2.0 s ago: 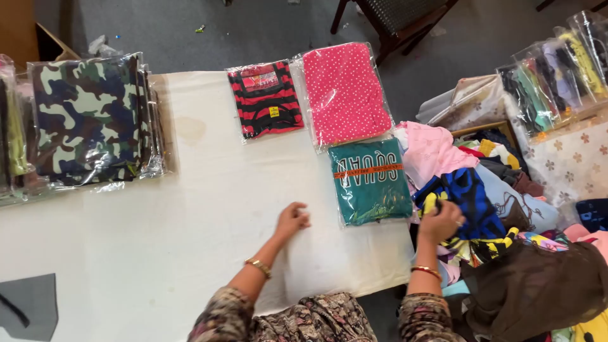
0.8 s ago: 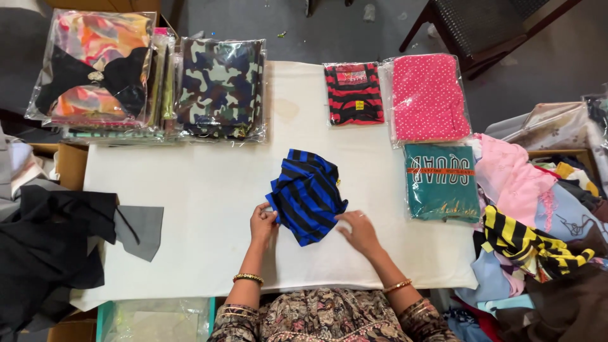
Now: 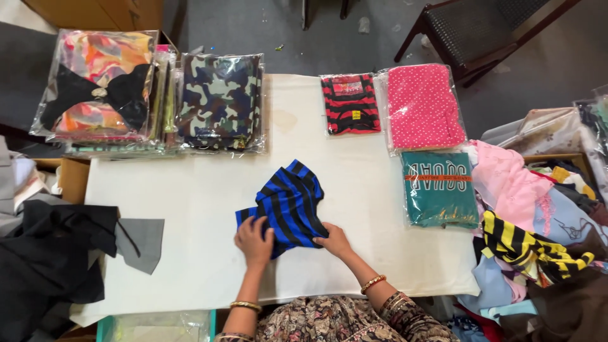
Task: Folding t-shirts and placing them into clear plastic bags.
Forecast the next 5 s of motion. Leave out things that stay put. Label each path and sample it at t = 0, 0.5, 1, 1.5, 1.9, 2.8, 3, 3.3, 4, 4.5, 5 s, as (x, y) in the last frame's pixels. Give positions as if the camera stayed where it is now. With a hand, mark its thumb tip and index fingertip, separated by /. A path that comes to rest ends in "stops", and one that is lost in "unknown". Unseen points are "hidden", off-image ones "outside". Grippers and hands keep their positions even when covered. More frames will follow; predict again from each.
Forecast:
bagged teal SQUAD t-shirt: (438, 189) (438, 189) (438, 189) (446, 174) (431, 191) (345, 100) (344, 94) (342, 92) (350, 106) stops
bagged red and black striped t-shirt: (351, 105) (351, 105) (351, 105) (361, 92) (352, 103) (274, 176) (274, 177) (274, 177) (363, 200) (433, 187) (439, 185)
left hand: (272, 230)/(263, 218) (305, 235)/(305, 222) (315, 183)/(311, 174) (323, 128)/(311, 134) (317, 143)/(307, 138) (242, 214)/(235, 207) (243, 214)/(236, 207) (246, 215)/(239, 207) (337, 239)/(334, 229) (407, 221)/(402, 208) (262, 217)/(261, 212)
right hand: (314, 238)/(316, 228) (341, 224)/(339, 219) (451, 209)/(473, 216) (449, 216)/(453, 222) (430, 234)/(436, 236) (353, 132)/(361, 136) (353, 127)/(361, 131) (352, 134)/(354, 139) (383, 228)/(389, 218) (451, 211)/(459, 203) (425, 193)/(429, 183)

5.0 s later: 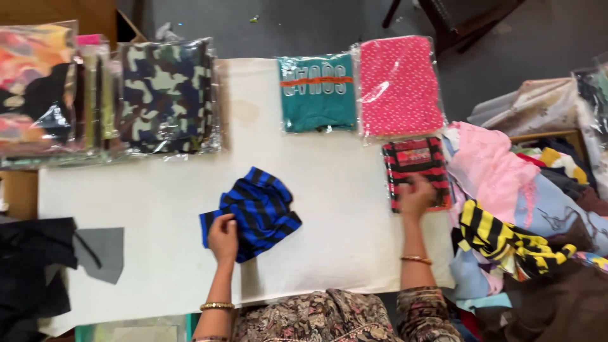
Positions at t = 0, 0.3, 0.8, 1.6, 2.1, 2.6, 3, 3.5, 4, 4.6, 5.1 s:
blue and black striped t-shirt: (253, 215) (246, 223) (252, 215) (228, 194) (270, 225) (259, 223) (259, 220) (250, 197) (245, 196) (251, 208) (246, 209)
left hand: (233, 221)/(232, 215) (217, 221)/(198, 213) (220, 223)/(216, 221) (156, 222)/(145, 217) (236, 199)/(228, 195) (231, 180)/(230, 180) (219, 185)/(216, 180) (212, 208)/(194, 197) (213, 230)/(209, 233) (204, 247)/(202, 237) (210, 259)/(212, 256)
right hand: (405, 185)/(409, 175) (276, 189)/(282, 176) (300, 189)/(304, 177) (367, 156)/(365, 156) (348, 198)/(356, 189) (363, 184)/(365, 183) (332, 184)/(339, 179) (328, 195)/(337, 182) (320, 186)/(319, 178) (330, 208)/(341, 180) (325, 230)/(338, 202)

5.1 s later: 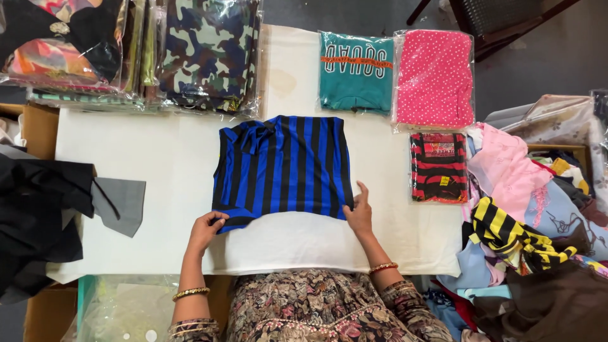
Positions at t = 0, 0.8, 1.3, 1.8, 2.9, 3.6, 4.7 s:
blue and black striped t-shirt: (283, 169) (287, 169) (285, 166) (291, 168) (297, 175) (293, 175) (294, 182)
left hand: (225, 220)/(228, 217) (219, 199)/(222, 195) (284, 213)/(282, 192) (237, 212)/(234, 195) (255, 187)/(251, 169) (220, 134)/(222, 130) (231, 154)/(226, 148)
right hand: (343, 205)/(360, 180) (350, 200)/(360, 182) (289, 219)/(293, 193) (343, 207)/(348, 186) (351, 166)/(350, 158) (344, 128)/(346, 124) (353, 154)/(358, 151)

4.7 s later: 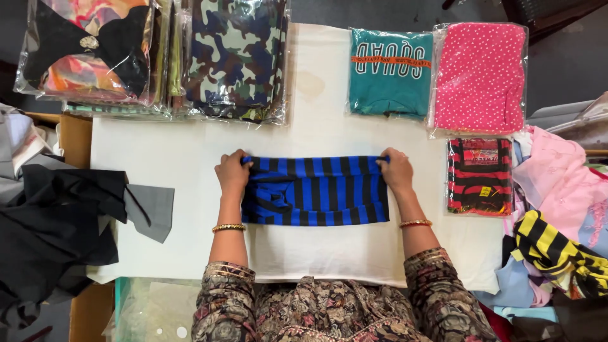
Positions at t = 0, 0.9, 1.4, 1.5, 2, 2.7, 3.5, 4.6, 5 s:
blue and black striped t-shirt: (315, 191) (321, 183) (315, 179) (313, 178) (313, 177) (312, 177) (313, 181) (295, 188) (278, 189)
left hand: (252, 163)/(247, 158) (262, 175)/(256, 179) (285, 165)/(282, 149) (294, 172)/(290, 150) (292, 171)/(287, 150) (307, 177)/(302, 157) (370, 200)/(371, 197) (328, 213)/(332, 195) (273, 206)/(268, 202)
right hand: (377, 161)/(383, 158) (289, 181)/(287, 177) (296, 172)/(297, 150) (309, 169)/(314, 146) (306, 183)/(311, 157) (380, 168)/(382, 154) (379, 199)/(383, 196) (332, 162)/(328, 156) (284, 156)/(272, 155)

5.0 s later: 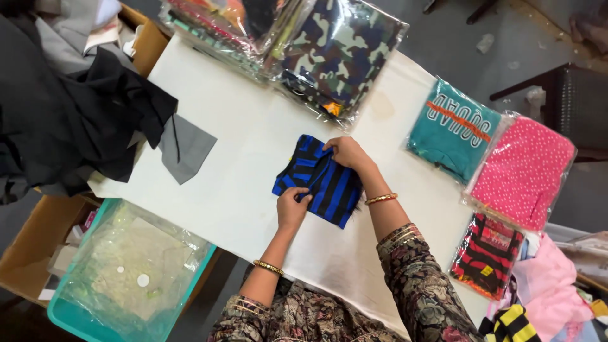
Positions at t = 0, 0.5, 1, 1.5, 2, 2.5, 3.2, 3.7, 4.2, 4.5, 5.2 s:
blue and black striped t-shirt: (320, 181) (316, 176) (318, 183) (410, 181) (375, 187) (370, 188) (370, 183) (371, 178) stops
left hand: (310, 196)/(306, 190) (279, 183)/(276, 171) (291, 190)/(281, 185) (374, 174)/(380, 168) (331, 209)/(338, 203) (371, 184)/(378, 163) (372, 186)/(378, 163) (328, 236)/(338, 217) (258, 216)/(243, 196) (201, 254)/(170, 252) (177, 245)/(165, 244)
right hand: (336, 154)/(324, 148) (306, 139)/(306, 131) (343, 166)/(336, 153) (442, 198)/(443, 189) (393, 233)/(391, 228) (373, 180)/(387, 162) (371, 181)/(386, 163) (397, 258)/(404, 247) (422, 244)/(437, 238) (423, 248)/(439, 237) (365, 251)/(374, 236)

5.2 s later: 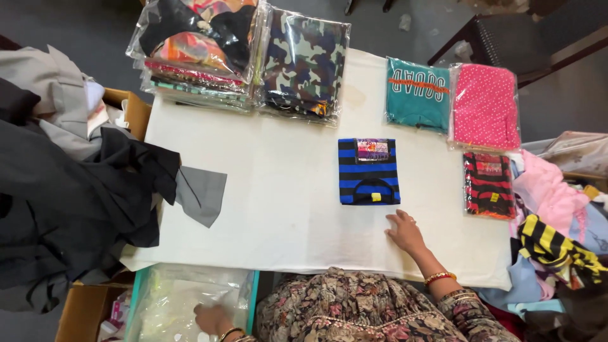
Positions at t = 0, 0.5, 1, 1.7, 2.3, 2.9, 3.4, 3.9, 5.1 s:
clear plastic bag: hidden hidden hidden hidden hidden hidden (188, 312) (190, 315) (298, 181)
left hand: (215, 304)/(202, 308) (241, 286)/(223, 259) (250, 285)/(216, 269) (196, 291)/(197, 292) (204, 280)/(207, 288) (210, 297)/(201, 291) (240, 308)/(232, 303) (201, 284)/(177, 287) (327, 208)/(328, 182)
right hand: (387, 231)/(388, 215) (379, 222)/(380, 212) (378, 224)/(378, 212) (377, 223)/(379, 215) (379, 218)/(379, 210) (381, 214)/(380, 207) (383, 214)/(382, 206) (383, 211)/(383, 205) (385, 194)/(398, 183)

